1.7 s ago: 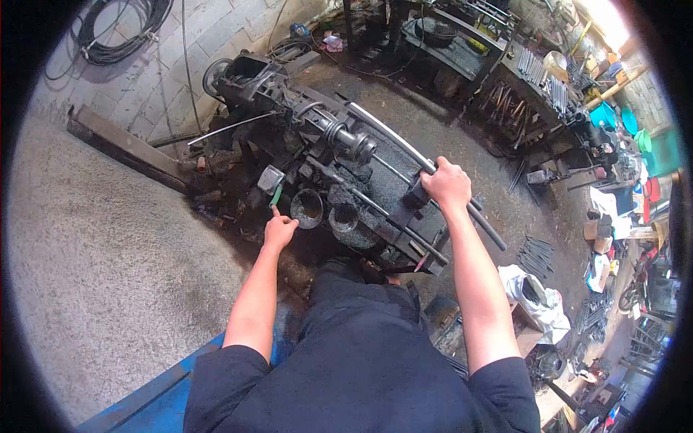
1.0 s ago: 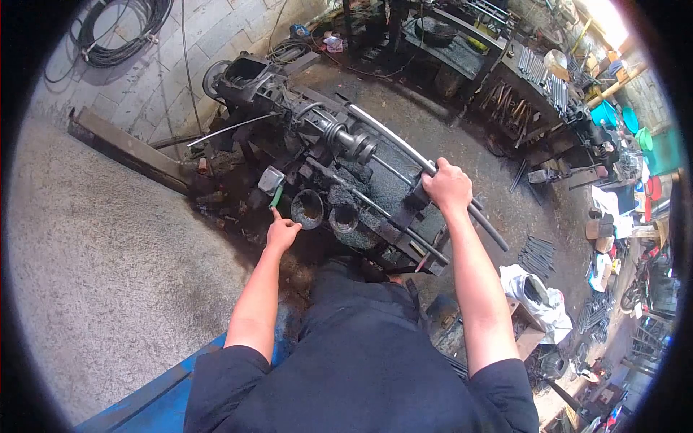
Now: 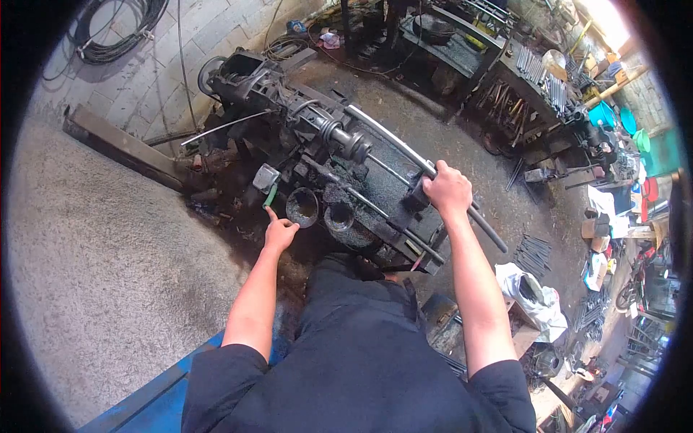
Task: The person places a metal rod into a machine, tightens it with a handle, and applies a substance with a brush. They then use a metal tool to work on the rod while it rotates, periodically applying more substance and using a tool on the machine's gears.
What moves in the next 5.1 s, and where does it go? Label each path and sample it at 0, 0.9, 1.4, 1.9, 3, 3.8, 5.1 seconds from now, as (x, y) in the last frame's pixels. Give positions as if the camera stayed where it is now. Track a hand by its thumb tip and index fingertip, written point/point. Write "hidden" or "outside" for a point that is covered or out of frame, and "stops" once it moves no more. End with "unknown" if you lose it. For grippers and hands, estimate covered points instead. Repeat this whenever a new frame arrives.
long steel handle bar: (430, 171) (429, 168) (426, 165) (431, 163) (502, 226) stops
thin metal rod: (407, 182) (407, 182) (407, 182) (407, 182) (407, 182) (407, 182) (419, 200)
dark sliding vise carriage: (413, 202) (414, 203) (413, 201) (426, 210) (448, 228) (454, 227) (450, 221)
left hand: (298, 225)/(293, 227) (281, 220)/(264, 202) (278, 222)/(271, 217) (387, 141)/(397, 115) (423, 165)/(422, 161) (420, 161)/(415, 153) (463, 321)/(444, 319)
right hand: (428, 178)/(441, 173) (429, 176)/(439, 170) (428, 174)/(441, 172) (451, 199)/(460, 198) (497, 228)/(499, 229) (526, 246)/(525, 256) (472, 233)/(471, 239)

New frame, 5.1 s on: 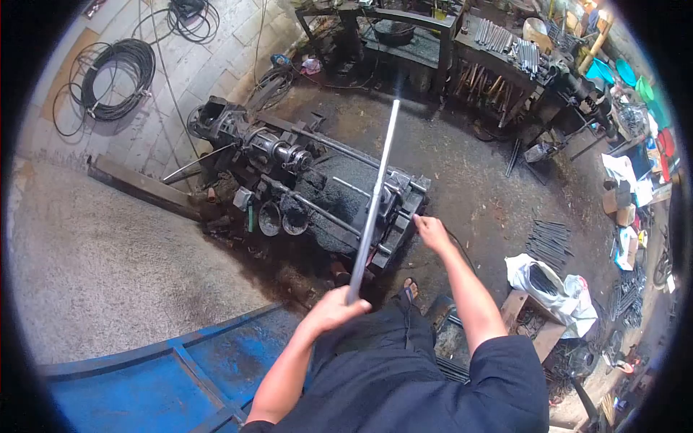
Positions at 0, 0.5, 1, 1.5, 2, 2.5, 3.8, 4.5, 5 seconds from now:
long steel handle bar: (378, 193) (396, 188) (421, 197) (418, 190) (428, 201) (396, 198) (373, 197) (357, 184) (366, 189)
thin metal rod: (374, 197) (382, 211) (370, 199) (394, 226) (417, 277) (448, 256) (397, 219) (390, 208) (395, 212)
left hand: (369, 305)/(359, 304) (442, 133)/(396, 115) (407, 202)/(419, 208) (378, 200)/(400, 177) (404, 214)/(410, 194) (326, 160)/(315, 169) (355, 186)/(357, 185) (340, 181)/(343, 180) (340, 183)/(343, 184)
right hand: (414, 217)/(419, 225) (414, 225)/(414, 229) (410, 232)/(410, 233) (417, 238)/(419, 233) (440, 322)/(436, 313) (449, 274)/(443, 273) (391, 223)/(397, 219) (382, 193)/(389, 179) (342, 211)/(340, 222)

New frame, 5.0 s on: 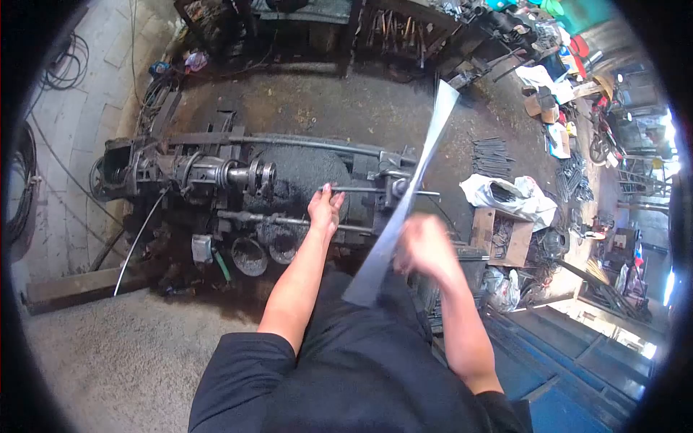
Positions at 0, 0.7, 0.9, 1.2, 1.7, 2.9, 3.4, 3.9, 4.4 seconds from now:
long steel handle bar: (409, 195) (401, 182) (401, 192) (392, 178) (379, 179) (393, 172) (388, 185) (383, 181) (380, 182)
thin metal rod: (383, 191) (373, 189) stops
left hand: (325, 185)/(328, 185) (315, 182)/(318, 182) (316, 180)/(319, 180) (319, 172)/(322, 171) (312, 177)/(315, 174) (427, 266)/(399, 251) (374, 270)/(368, 273) (356, 259)/(343, 262) (313, 235)/(308, 236)
right hand: (399, 231)/(396, 241) (389, 272)/(381, 262) (406, 259)/(400, 248) (432, 226)/(431, 213) (375, 271)/(364, 262) (369, 101)/(367, 94) (400, 111)/(409, 103) (425, 113)/(424, 108) (450, 140)/(449, 135)

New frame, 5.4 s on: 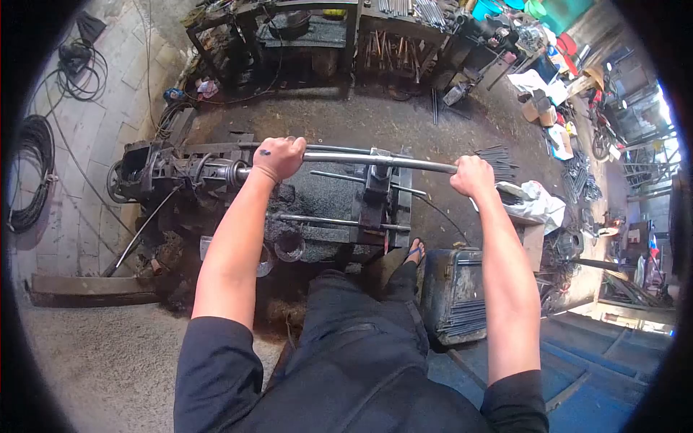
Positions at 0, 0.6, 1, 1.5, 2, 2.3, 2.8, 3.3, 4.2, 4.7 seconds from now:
small pink-handled brush: (387, 240) (387, 240) (387, 240) (384, 242) (375, 272) (351, 270) (338, 251) (340, 225) (337, 203) (336, 202)
left hand: (299, 149)/(295, 150) (298, 154)/(295, 150) (364, 250)/(371, 241) (362, 255)/(367, 243) (322, 168)/(328, 164) (317, 169)/(323, 170) (325, 172)/(324, 169) stops
right hand: (459, 178)/(459, 172) (461, 180)/(460, 170) (415, 249)/(419, 243) (379, 249)/(383, 251) (389, 292)/(384, 294) (356, 296)/(352, 295) (344, 273)/(340, 275) (339, 244)/(334, 245) (338, 216)/(335, 221) (336, 215)/(332, 220)

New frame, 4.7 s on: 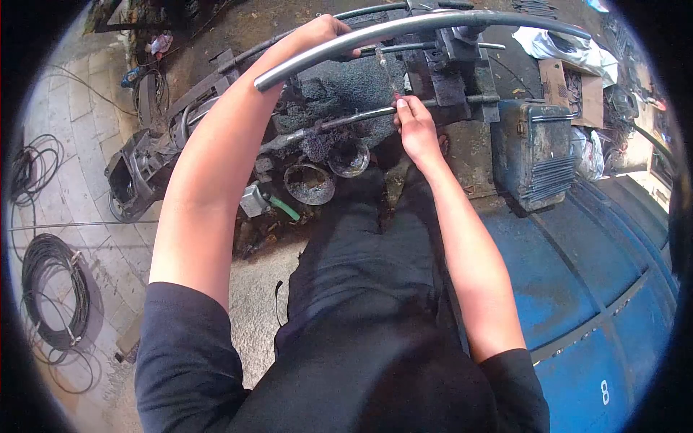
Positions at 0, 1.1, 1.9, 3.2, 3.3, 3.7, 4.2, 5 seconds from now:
small pink-handled brush: (392, 84) (390, 85) (391, 85) (391, 83) (391, 84) (391, 85) (388, 94) (372, 82)
left hand: (360, 55)/(354, 46) (360, 54)/(354, 48) (360, 54)/(353, 46) (363, 54)/(353, 49) (361, 55)/(351, 48) (361, 53)/(353, 48) (338, 39)/(328, 31) (404, 166)/(405, 159)
right hand: (399, 102)/(394, 108) (398, 101)/(396, 105) (399, 101)/(394, 106) (400, 99)/(394, 107) (399, 100)/(395, 106) (399, 101)/(393, 109) (394, 105)/(392, 104) (377, 87)/(382, 90)

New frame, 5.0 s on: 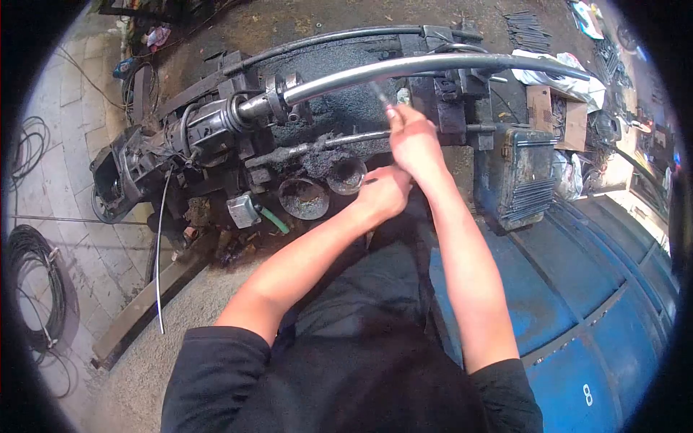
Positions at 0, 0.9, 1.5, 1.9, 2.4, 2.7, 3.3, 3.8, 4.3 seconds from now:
small pink-handled brush: (388, 106) (399, 113) (402, 114) (403, 115) (401, 115) (402, 114) (403, 116) (404, 120) (369, 117)
left hand: (404, 188)/(403, 181) (435, 144)/(431, 132) (410, 131)/(421, 126) (422, 136)/(421, 123) (419, 162)/(407, 129) (399, 190)/(397, 153) (381, 184)/(385, 162) (388, 189)/(393, 170) (389, 187)/(388, 175)
right hand: (391, 111)/(393, 114) (403, 124)/(403, 125) (403, 129)/(407, 122) (405, 126)/(407, 124) (405, 127)/(407, 128) (402, 125)/(405, 125) (405, 127)/(406, 129) (405, 130)/(409, 131) (378, 119)/(385, 123)

